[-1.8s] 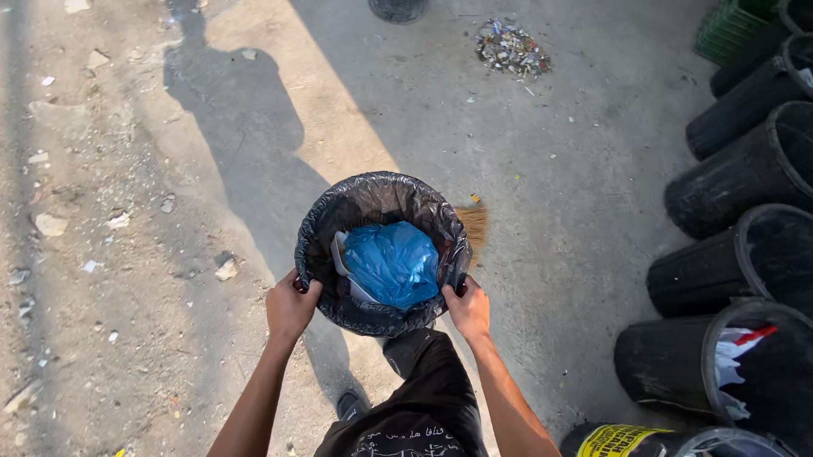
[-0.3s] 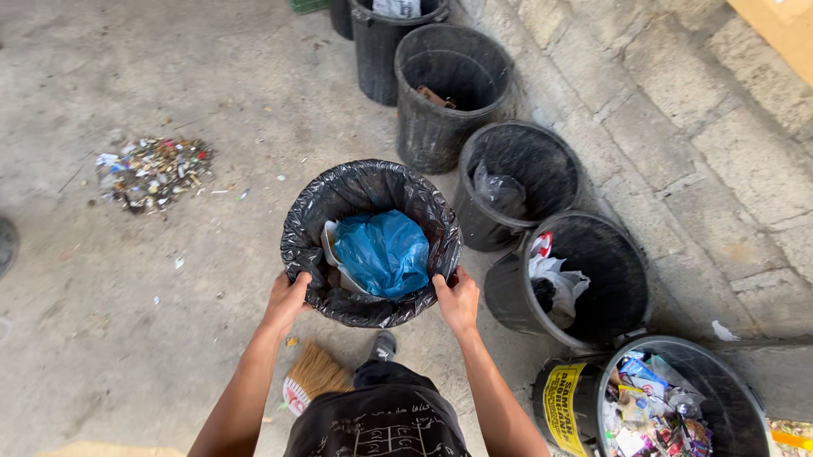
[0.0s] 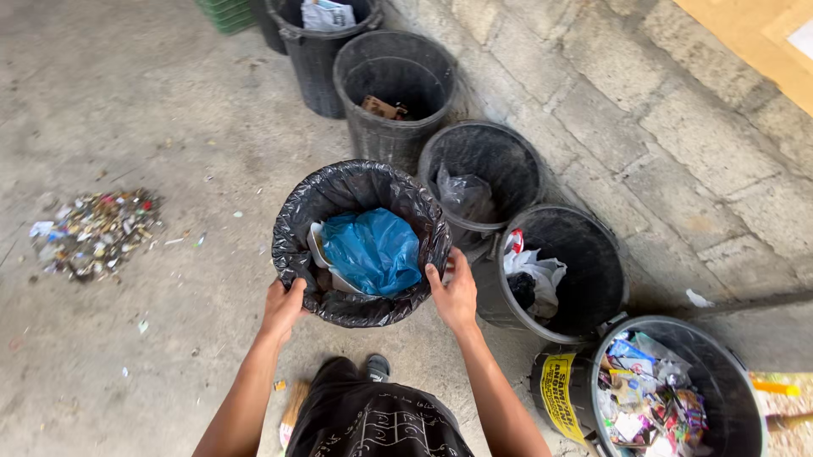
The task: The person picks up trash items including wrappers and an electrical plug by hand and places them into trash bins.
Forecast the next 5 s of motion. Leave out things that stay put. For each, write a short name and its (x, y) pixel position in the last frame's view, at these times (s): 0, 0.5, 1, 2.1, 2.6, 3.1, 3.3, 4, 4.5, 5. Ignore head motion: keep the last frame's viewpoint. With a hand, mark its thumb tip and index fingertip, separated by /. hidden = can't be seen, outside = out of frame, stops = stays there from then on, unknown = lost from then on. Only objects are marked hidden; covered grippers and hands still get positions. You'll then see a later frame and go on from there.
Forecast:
small waste basket with black liner: (362, 244) (414, 220) (431, 227) (436, 222) (433, 226) (434, 235) (435, 230) (502, 255) (484, 224) (456, 178)
blue plastic bag: (371, 251) (414, 218) (442, 211) (432, 192) (425, 203) (431, 218) (431, 215) (501, 259) (502, 237) (474, 169)
left hand: (303, 280)/(306, 279) (353, 230)/(354, 234) (375, 224)/(373, 230) (378, 218)/(378, 222) (374, 225)/(374, 228) (375, 229)/(372, 235) (379, 224)/(376, 231) (446, 243)/(443, 248) (431, 225)/(429, 229) (406, 182)/(406, 187)
right hand: (428, 267)/(450, 249) (428, 235)/(457, 215) (481, 213)/(486, 207) (460, 202)/(470, 180) (421, 228)/(428, 214) (414, 229)/(432, 209) (426, 239)/(431, 228) (488, 268)/(496, 253) (508, 255)/(505, 242) (490, 182)/(483, 173)

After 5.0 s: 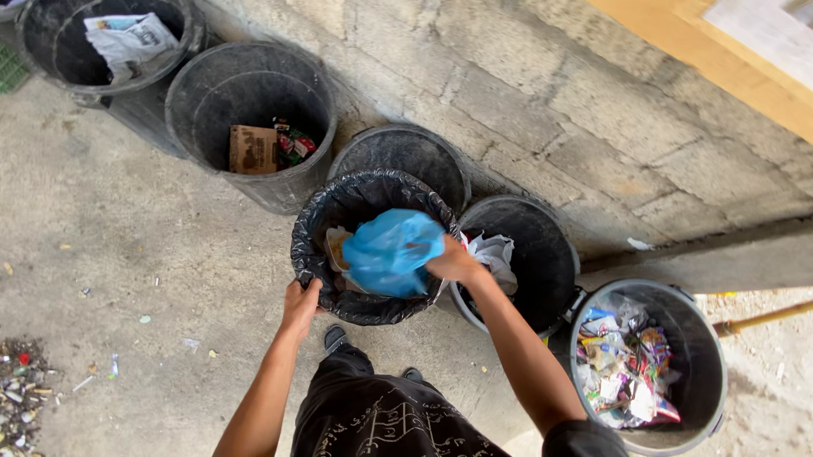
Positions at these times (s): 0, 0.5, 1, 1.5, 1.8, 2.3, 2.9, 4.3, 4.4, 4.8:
small waste basket with black liner: (375, 248) (366, 234) (370, 224) (366, 217) (354, 215) (373, 213) (434, 241) (472, 253) (467, 250) (467, 244)
blue plastic bag: (393, 251) (378, 239) (369, 233) (377, 198) (364, 209) (355, 219) (403, 232) (559, 233) (554, 236) (503, 263)
crumpled beige plastic wrapper: hidden hidden (372, 193) (405, 150) (440, 125) (461, 149) (440, 256) (606, 277) (595, 276) hidden
left hand: (320, 280)/(322, 281) (311, 263)/(312, 267) (315, 254)/(318, 257) (315, 252)/(316, 252) (305, 252)/(307, 253) (320, 241)/(320, 241) (368, 245)/(368, 248) (417, 265)/(416, 260) (413, 265)/(413, 260) (409, 264)/(408, 260)
right hand: (415, 262)/(404, 250) (386, 221)/(384, 217) (391, 178)/(390, 163) (443, 129)/(440, 118) (499, 95)/(499, 85) (500, 140)/(499, 126) (442, 225)/(436, 213) (649, 261)/(649, 256) (637, 263)/(641, 259) (599, 251)/(605, 244)

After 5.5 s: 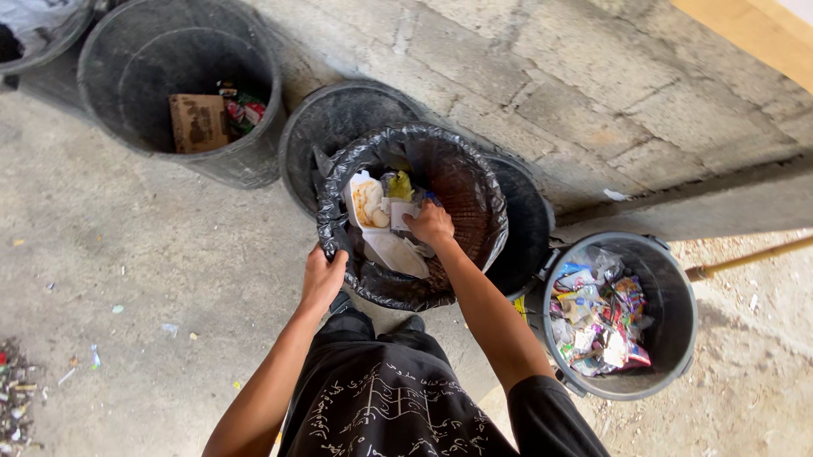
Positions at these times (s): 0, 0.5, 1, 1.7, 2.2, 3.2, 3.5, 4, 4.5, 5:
small waste basket with black liner: (412, 216) (381, 208) (335, 194) (462, 203) (440, 213) (84, 263) outside outside outside outside
small white paper square: (403, 216) (370, 204) (344, 178) (519, 202) (478, 186) (106, 178) outside outside outside outside
clear plastic cup: hidden hidden (343, 207) (471, 217) (456, 223) (116, 254) (4, 214) outside outside outside
left hand: (343, 251)/(343, 251) (318, 257)/(316, 255) (282, 250)/(281, 249) (395, 219)/(397, 216) (378, 244)/(379, 245) (68, 345)/(75, 341) outside outside outside outside
right hand: (403, 218)/(426, 210) (377, 206)/(383, 186) (353, 180)/(356, 162) (524, 210)/(540, 200) (487, 192)/(497, 175) (114, 176)/(111, 155) outside outside outside outside

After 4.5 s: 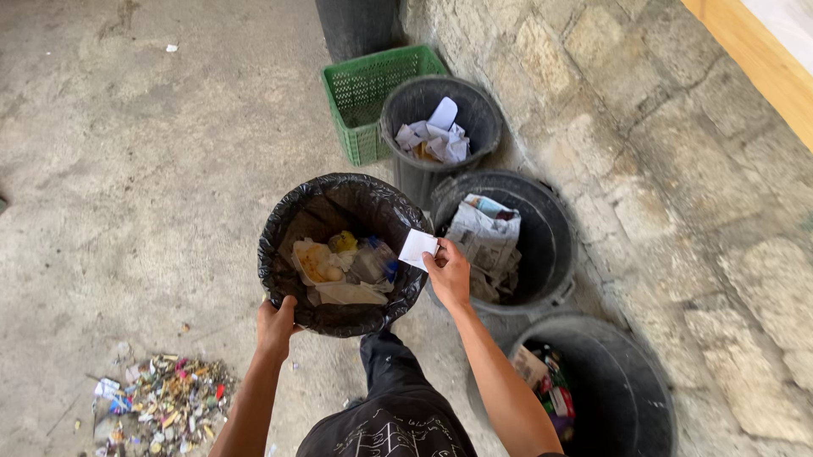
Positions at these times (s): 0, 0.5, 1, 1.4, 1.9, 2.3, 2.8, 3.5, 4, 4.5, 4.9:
small waste basket with black liner: (346, 255) (343, 152) (349, 82) (370, 56) (403, 40) (429, 53) (438, 59) (429, 57) (380, 45) (281, 11) outside
small white paper square: (418, 249) (427, 134) (442, 80) (468, 84) hidden hidden hidden hidden hidden hidden hidden
clear plastic cup: (367, 265) (362, 158) (363, 90) (382, 64) (411, 52) (430, 58) (437, 104) (429, 92) (394, 16) outside outside
left hand: (292, 299)/(293, 301) (295, 182)/(296, 185) (302, 94)/(303, 101) (323, 59)/(324, 65) (357, 39)/(357, 45) (382, 43)/(381, 50) (394, 47)/(392, 51) (383, 49)/(383, 52) (337, 49)/(336, 56) (243, 29)/(244, 35) (217, 19)/(221, 26)
right hand: (424, 254)/(432, 242) (432, 136)/(439, 131) (445, 81)/(452, 83) (468, 86)/(472, 91) (477, 74)/(481, 77) (434, 58)/(439, 62) (434, 111)/(433, 117) (433, 94)/(431, 97) (405, 23)/(402, 28) outside outside

